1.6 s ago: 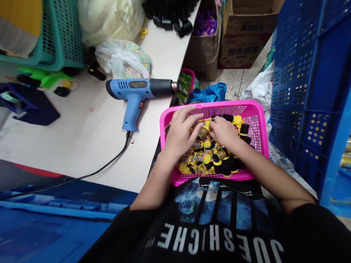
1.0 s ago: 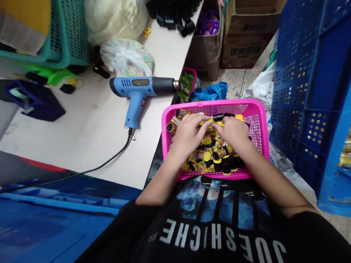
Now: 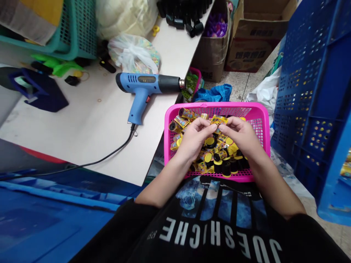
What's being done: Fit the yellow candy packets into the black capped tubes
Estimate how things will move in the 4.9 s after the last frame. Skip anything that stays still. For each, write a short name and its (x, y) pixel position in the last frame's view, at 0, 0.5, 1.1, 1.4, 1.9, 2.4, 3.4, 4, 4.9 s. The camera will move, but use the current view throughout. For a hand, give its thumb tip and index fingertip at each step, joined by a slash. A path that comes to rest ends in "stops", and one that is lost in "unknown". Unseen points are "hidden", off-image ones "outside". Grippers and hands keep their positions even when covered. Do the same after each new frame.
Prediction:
yellow printed packet: (218, 123) (210, 125) (207, 125) (213, 128) (219, 134) (218, 133) hidden hidden hidden
black tube with yellow cap: hidden (238, 122) (223, 124) (223, 129) (224, 134) (224, 132) hidden hidden hidden
left hand: (217, 125)/(207, 128) (210, 121)/(208, 118) (205, 118)/(207, 117) (212, 121)/(213, 122) (227, 141)/(225, 129) (227, 141)/(224, 128) (209, 129)/(209, 118) (212, 131)/(215, 126) (212, 130)/(214, 121)
right hand: (217, 126)/(221, 128) (236, 122)/(236, 118) (224, 132)/(221, 118) (223, 135)/(219, 122) (231, 124)/(213, 123) (231, 125)/(217, 124) (226, 121)/(222, 118) (232, 130)/(231, 129) (227, 136)/(228, 137)

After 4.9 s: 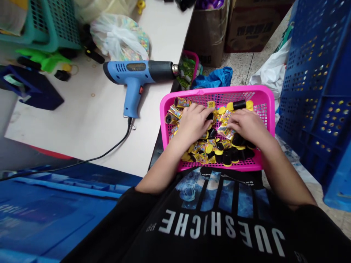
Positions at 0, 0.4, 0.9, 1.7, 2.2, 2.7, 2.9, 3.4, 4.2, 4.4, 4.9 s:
bundle of yellow packets: (226, 130) (222, 111) (203, 109) (222, 102) (219, 102) (230, 125) (227, 125) hidden hidden hidden hidden
yellow printed packet: hidden hidden hidden hidden hidden hidden hidden (220, 123) (200, 104) (199, 111) (212, 127)
left hand: (211, 120)/(213, 109) (222, 115)/(217, 103) (200, 106)/(201, 95) (228, 110)/(224, 106) (224, 106)/(220, 102) (230, 125)/(231, 122) (226, 118)/(229, 115) (219, 123)/(218, 124) (197, 98)/(190, 97) (200, 106)/(196, 101) (215, 124)/(214, 115)
right hand: (228, 125)/(229, 126) (227, 108)/(230, 112) (228, 121)/(227, 114) (229, 111)/(230, 115) (241, 103)/(240, 106) (239, 116)/(234, 114) (230, 136)/(230, 138) (233, 126)/(236, 114) (231, 128)/(226, 127) (239, 136)/(225, 136) (226, 122)/(232, 108)

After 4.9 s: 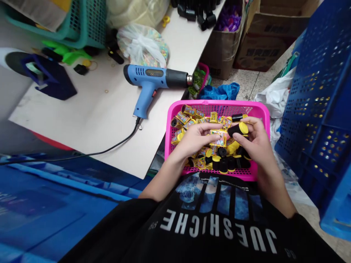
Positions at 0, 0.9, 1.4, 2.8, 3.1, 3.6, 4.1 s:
black tube with yellow cap: (237, 130) (231, 135) (232, 135) hidden hidden hidden hidden
left hand: (222, 136)/(221, 127) (229, 137)/(228, 128) (237, 143)/(234, 130) (209, 121)/(210, 115) (213, 122)/(215, 118) (218, 124)/(220, 124) (222, 123)/(219, 114)
right hand: (233, 135)/(240, 123) (233, 139)/(230, 126) (238, 130)/(227, 127) (232, 135)/(233, 137) (226, 126)/(227, 125) (227, 122)/(226, 123) (221, 131)/(222, 117)

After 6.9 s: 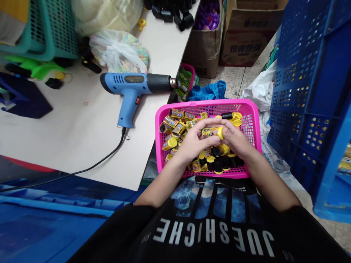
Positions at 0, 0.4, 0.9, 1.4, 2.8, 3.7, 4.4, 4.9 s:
yellow printed packet: (210, 133) (213, 135) (186, 118) (192, 113) hidden hidden hidden hidden
black tube with yellow cap: (216, 133) (219, 134) (187, 118) (191, 113) hidden hidden hidden hidden
yellow printed packet: hidden hidden hidden (218, 138) (207, 123) (216, 125) (215, 136) (213, 140)
black tube with yellow cap: hidden hidden hidden hidden (241, 124) (226, 124) (223, 135) (220, 140)
left hand: (222, 139)/(221, 123) (226, 142)/(224, 127) (194, 123)/(189, 109) (214, 130)/(213, 121) (204, 120)/(204, 118) (215, 125)/(212, 120) (228, 146)/(227, 129) (227, 151)/(225, 135)
right hand: (224, 127)/(213, 124) (223, 130)/(213, 129) (222, 139)/(222, 135) (220, 136)/(217, 127) (232, 128)/(233, 122) (227, 128)/(226, 118) (234, 123)/(209, 123) (227, 139)/(210, 128)

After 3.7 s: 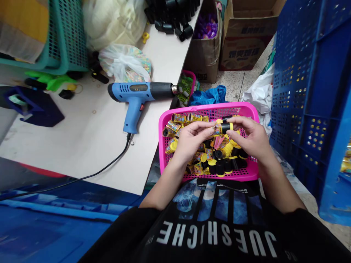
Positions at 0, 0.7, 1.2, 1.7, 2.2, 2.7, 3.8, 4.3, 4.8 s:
yellow printed packet: (217, 129) (215, 139) (213, 143) hidden hidden hidden hidden hidden hidden
black tube with yellow cap: (226, 128) (223, 139) (220, 143) hidden hidden hidden hidden hidden hidden
black tube with yellow cap: hidden hidden hidden hidden hidden hidden (237, 140) (230, 131) (226, 136)
left hand: (215, 129)/(213, 124) (228, 149)/(227, 132) (228, 154)/(225, 138) (199, 131)/(192, 115) (203, 129)/(206, 126) (212, 126)/(208, 120) (208, 125)/(207, 121) (213, 129)/(213, 124) (227, 143)/(224, 131)
right hand: (227, 132)/(226, 121) (233, 127)/(210, 127) (227, 142)/(211, 131) (225, 143)/(224, 137) (234, 132)/(229, 118) (223, 133)/(217, 126) (235, 143)/(233, 136) (231, 136)/(232, 126) (234, 123)/(216, 122)

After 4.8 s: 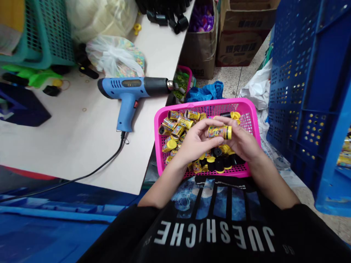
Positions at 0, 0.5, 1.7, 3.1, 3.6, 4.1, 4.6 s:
black tube with yellow cap: hidden hidden hidden (226, 128) (220, 131) (219, 134) hidden
left hand: (226, 140)/(223, 127) (231, 145)/(227, 130) (211, 135)/(213, 124) (206, 123)/(207, 121) (221, 137)/(218, 125) (222, 141)/(222, 129) unknown
right hand: (233, 119)/(214, 118) (228, 126)/(209, 124) (222, 129)/(218, 127) (228, 130)/(230, 120) (231, 118)/(214, 118) (225, 125)/(207, 124) (234, 121)/(228, 123)

